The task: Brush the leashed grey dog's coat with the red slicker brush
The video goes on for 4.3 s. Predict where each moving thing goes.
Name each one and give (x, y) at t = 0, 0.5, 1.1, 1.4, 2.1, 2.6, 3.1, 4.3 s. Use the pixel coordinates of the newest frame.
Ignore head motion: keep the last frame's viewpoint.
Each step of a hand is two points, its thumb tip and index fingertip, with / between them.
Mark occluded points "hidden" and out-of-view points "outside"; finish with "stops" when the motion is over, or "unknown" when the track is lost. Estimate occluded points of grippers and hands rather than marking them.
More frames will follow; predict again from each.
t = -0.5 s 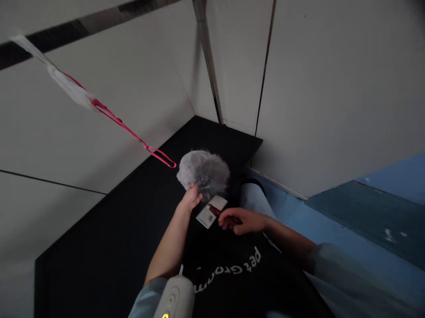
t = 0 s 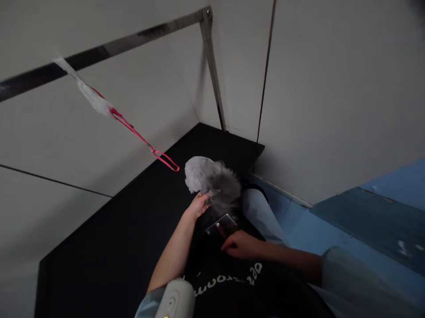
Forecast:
red-handled slicker brush: (222, 230) (230, 237) (220, 204) (224, 217) (214, 212) (221, 198) (227, 207) (246, 211)
small grey dog with fluffy head: (211, 181) (209, 181) (205, 175) (204, 173) (207, 170) (211, 171) (214, 172) (234, 180)
right hand: (228, 252)/(218, 255) (235, 259)/(227, 264) (227, 222)/(219, 223) (224, 230)/(218, 233) (223, 230)/(215, 232) (226, 224)/(218, 224) (225, 223)/(218, 221) (246, 239)/(238, 237)

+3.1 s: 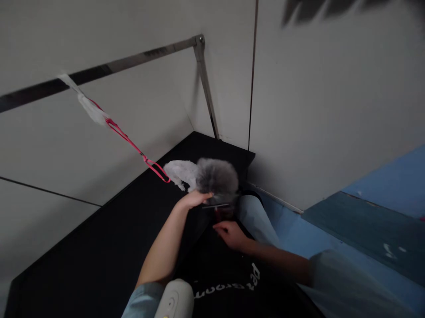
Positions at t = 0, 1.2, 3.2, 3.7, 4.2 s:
red-handled slicker brush: (218, 212) (235, 216) (253, 240) (244, 241) (255, 218)
small grey dog with fluffy head: (205, 178) (223, 185) hidden (224, 179) (225, 177)
left hand: (216, 193)/(212, 193) (232, 199)/(233, 194) unknown
right hand: (216, 228)/(209, 227) (236, 243)/(228, 241) (252, 258)/(242, 255) (245, 254)/(236, 250) (252, 238)/(243, 234)

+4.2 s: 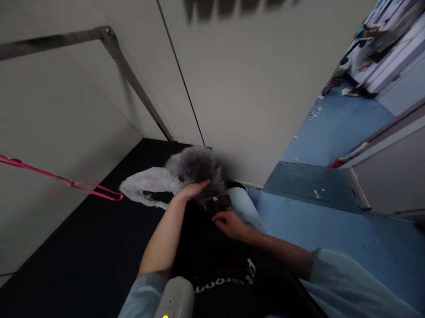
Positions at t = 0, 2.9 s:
red-handled slicker brush: (217, 207) (197, 208)
right hand: (217, 226)/(209, 226) (206, 235)/(196, 235)

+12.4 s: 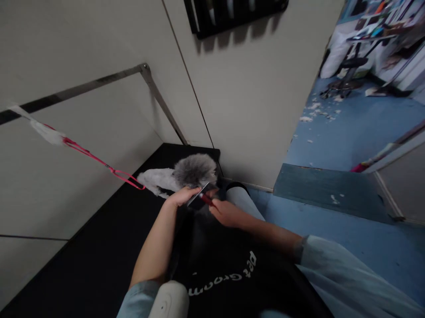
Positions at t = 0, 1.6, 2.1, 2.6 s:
red-handled slicker brush: (205, 198) (206, 204) (208, 191) (217, 191)
left hand: (204, 188)/(201, 194) (194, 188)/(194, 187) (196, 181)/(196, 180) (199, 179)/(199, 182)
right hand: (213, 213)/(213, 215) (214, 214)/(215, 216) (215, 205)/(215, 208) (220, 199)/(222, 202)

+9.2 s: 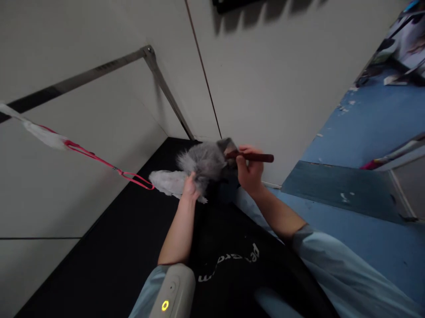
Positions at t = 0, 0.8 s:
red-handled slicker brush: (238, 155) (239, 164)
left hand: (197, 167)/(202, 167) (201, 173)/(210, 171)
right hand: (228, 158)/(230, 157) (234, 166)/(236, 165)

